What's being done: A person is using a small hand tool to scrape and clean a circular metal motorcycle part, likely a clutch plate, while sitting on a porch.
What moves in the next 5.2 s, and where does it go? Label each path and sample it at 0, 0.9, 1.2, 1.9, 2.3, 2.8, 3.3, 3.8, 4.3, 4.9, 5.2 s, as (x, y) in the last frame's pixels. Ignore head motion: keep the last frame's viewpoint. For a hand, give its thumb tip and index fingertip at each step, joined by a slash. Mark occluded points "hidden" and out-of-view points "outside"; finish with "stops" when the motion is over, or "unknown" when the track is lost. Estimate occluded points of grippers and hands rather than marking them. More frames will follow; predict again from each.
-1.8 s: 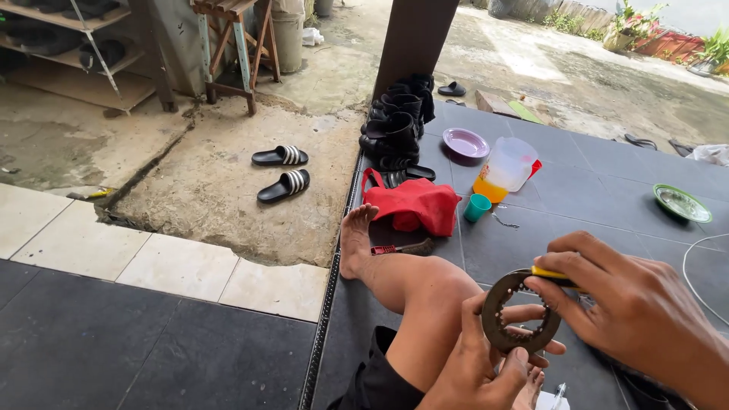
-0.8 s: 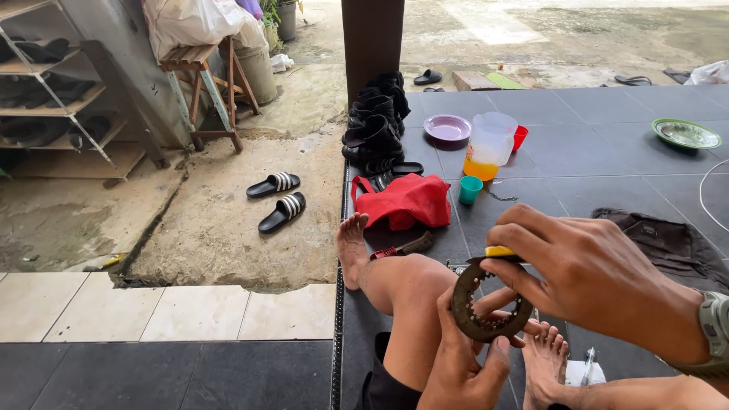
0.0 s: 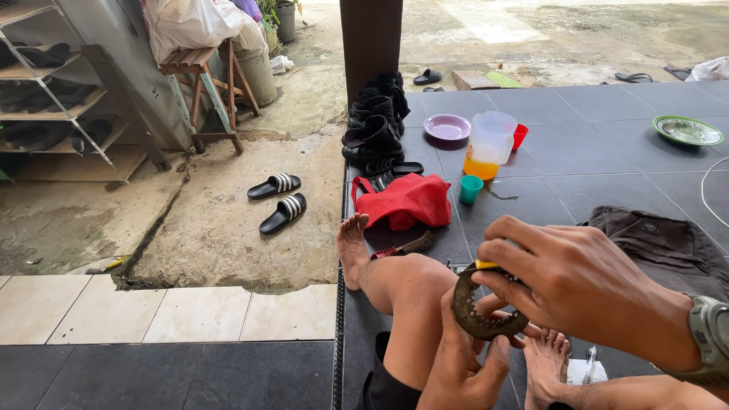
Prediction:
right hand: (482, 282)/(486, 259) (489, 269)/(495, 252) (490, 268)/(495, 252) (492, 267)/(497, 251) (494, 265)/(497, 253) (483, 287)/(487, 265) (493, 267)/(498, 252) (491, 273)/(490, 255) (477, 291)/(482, 270) (477, 277)/(486, 258) (481, 274)/(490, 256)

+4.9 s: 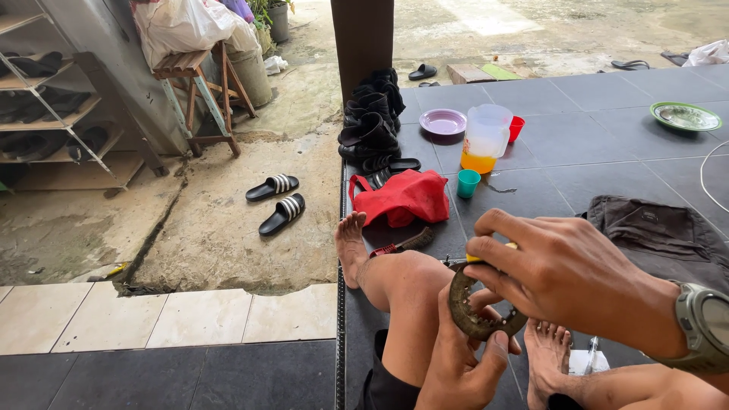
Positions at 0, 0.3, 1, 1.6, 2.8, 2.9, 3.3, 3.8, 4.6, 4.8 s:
toothed metal clutch plate ring: (489, 302) (489, 301) (488, 302) (488, 305) (486, 302) (486, 301) (487, 301) (471, 287) (480, 291) (471, 288)
yellow utility knife: (474, 259) (477, 254) (473, 259) (468, 270) (467, 268) (470, 260) (470, 262) (473, 257) (484, 258) (488, 254)
left hand: (502, 334)/(487, 285) (503, 333)/(486, 283) (502, 335)/(484, 285) (502, 335)/(485, 289) (498, 333)/(483, 286) (501, 334)/(478, 282) (501, 335)/(478, 282) (490, 320)/(476, 284) (482, 323)/(474, 266) (482, 325)/(459, 272)
right hand: (470, 272)/(479, 253) (474, 269)/(483, 250) (469, 273)/(479, 257) (465, 282)/(478, 272) (465, 282)/(474, 267) (467, 273)/(478, 259) (466, 274)/(481, 262) (466, 271)/(475, 257) (472, 275)/(481, 256) (475, 271)/(484, 249)

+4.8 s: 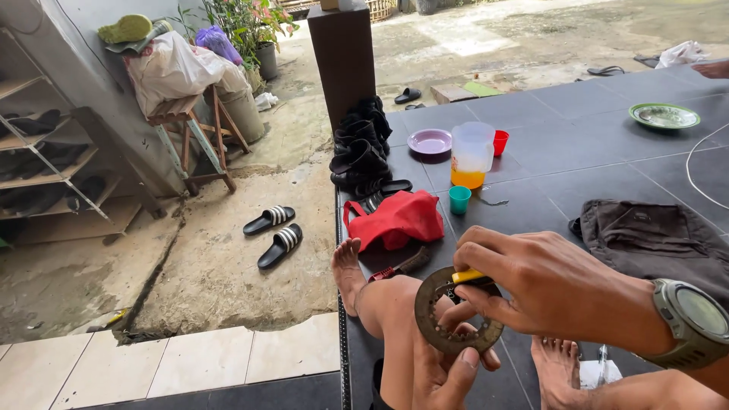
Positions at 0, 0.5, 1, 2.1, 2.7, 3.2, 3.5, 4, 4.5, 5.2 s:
toothed metal clutch plate ring: (459, 311) (462, 311) (465, 311) (467, 315) (465, 316) (463, 316) (465, 317) (462, 315) (454, 315) (462, 279)
yellow utility knife: (469, 276) (466, 277) (461, 277) (455, 275) (449, 279) (449, 282) (445, 279) (472, 260) (446, 282) (458, 257)
left hand: (472, 348)/(446, 296) (474, 352)/(476, 306) (486, 352)/(469, 299) (490, 348)/(487, 310) (487, 349)/(485, 309) (484, 347)/(464, 295) (483, 347)/(462, 291) (481, 348)/(458, 294) (473, 348)/(445, 293) (386, 310)/(401, 281)
right hand: (459, 294)/(465, 272) (460, 293)/(462, 274) (460, 293)/(461, 275) (457, 292)/(463, 276) (453, 295)/(460, 281) (457, 299)/(454, 283) (458, 295)/(451, 280) (460, 288)/(451, 266) (454, 302)/(446, 281) (474, 266)/(455, 247)

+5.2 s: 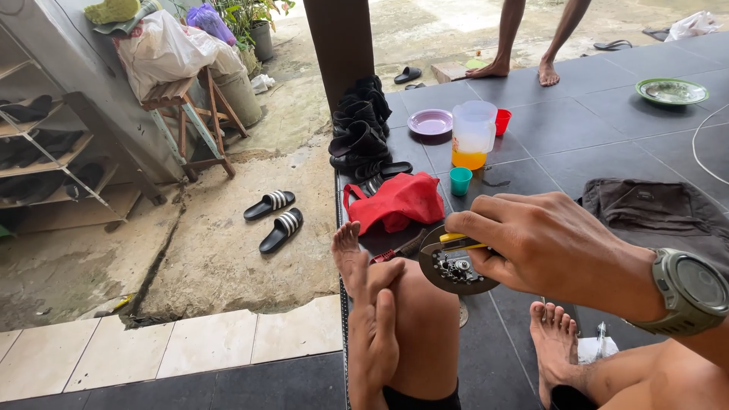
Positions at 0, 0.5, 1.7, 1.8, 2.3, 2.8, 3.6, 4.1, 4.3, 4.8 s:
toothed metal clutch plate ring: (460, 261) (461, 260) (459, 286) (461, 288) (452, 288) (452, 289) (440, 317) (442, 316) (440, 317) (426, 327)
yellow utility knife: (457, 239) (457, 238) (448, 260) (450, 262) (444, 264) (447, 256) (433, 276) (428, 277) (425, 279) (421, 283)
left hand: (384, 293)/(400, 264) (365, 290)/(358, 256) (466, 318)/(414, 263) (464, 320)/(439, 272) (451, 319)/(441, 278) (449, 323)/(432, 276) (444, 348)/(418, 293) (430, 334)/(398, 271) (415, 330)/(373, 267) (386, 339)/(419, 290)
right hand: (473, 247)/(454, 229) (473, 245)/(457, 223) (467, 265)/(450, 246) (465, 267)/(451, 248) (453, 280)/(444, 251) (462, 265)/(446, 246) (449, 285)/(441, 267) (441, 282)/(435, 265) (442, 285)/(428, 264) (438, 294)/(423, 271)

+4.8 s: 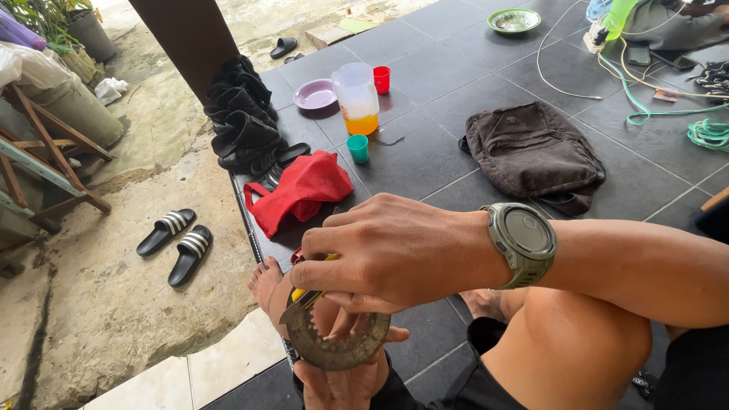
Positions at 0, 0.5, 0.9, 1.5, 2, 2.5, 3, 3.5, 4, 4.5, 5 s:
toothed metal clutch plate ring: (337, 325) (342, 325) (341, 326) (333, 322) (328, 336) (336, 312) (339, 307) (334, 313) stops
yellow utility knife: (305, 294) (312, 295) (305, 298) (297, 290) (291, 306) (299, 273) (298, 279) (301, 271) (297, 295) (297, 277) (298, 293)
left hand: (297, 356)/(322, 288) (302, 357)/(332, 287) (295, 358)/(321, 289) (286, 359)/(311, 289) (273, 375)/(308, 301) (286, 352)/(350, 284) (287, 336)/(333, 266) (284, 350)/(324, 277) (282, 352)/(322, 285) (281, 351)/(313, 284) (279, 349)/(333, 283)
right hand: (327, 298)/(302, 281) (329, 306)/(300, 284) (323, 308)/(302, 288) (309, 296)/(298, 276) (302, 311)/(286, 294) (305, 287)/(291, 263) (314, 296)/(299, 271) (316, 285)/(306, 262) (313, 307)/(299, 289) (313, 291)/(301, 270) (314, 301)/(293, 286)

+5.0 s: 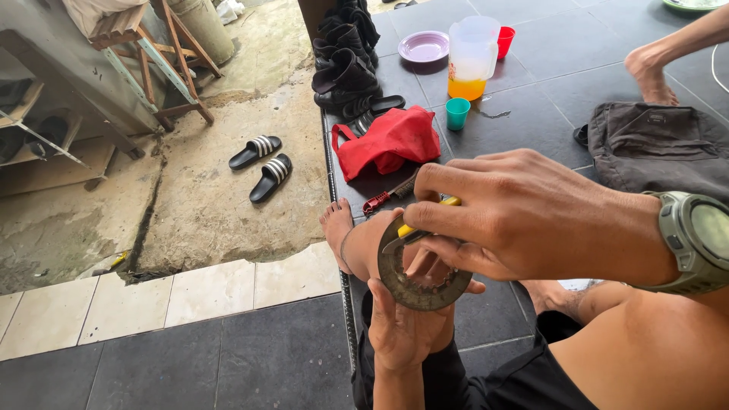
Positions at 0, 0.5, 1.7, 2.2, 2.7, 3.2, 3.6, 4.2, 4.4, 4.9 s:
yellow utility knife: (415, 229) (417, 210) (416, 220) (428, 231) (426, 225) (425, 234) (423, 225) (421, 230) (419, 238) (422, 226)
left hand: (371, 278)/(434, 233) (374, 281)/(416, 221) (371, 274)/(406, 214) (376, 274)/(405, 210) (371, 274)/(410, 208) (374, 273)/(432, 219) (374, 273)/(423, 215) (373, 273)/(411, 210) stops
right hand: (428, 241)/(412, 221) (429, 228)/(423, 204) (429, 236)/(435, 219) (440, 246)/(453, 236) (442, 241)/(450, 228) (439, 243)/(452, 237) (438, 237)/(452, 228) (432, 242)/(450, 233) (437, 247)/(448, 239) (433, 240)/(445, 227)

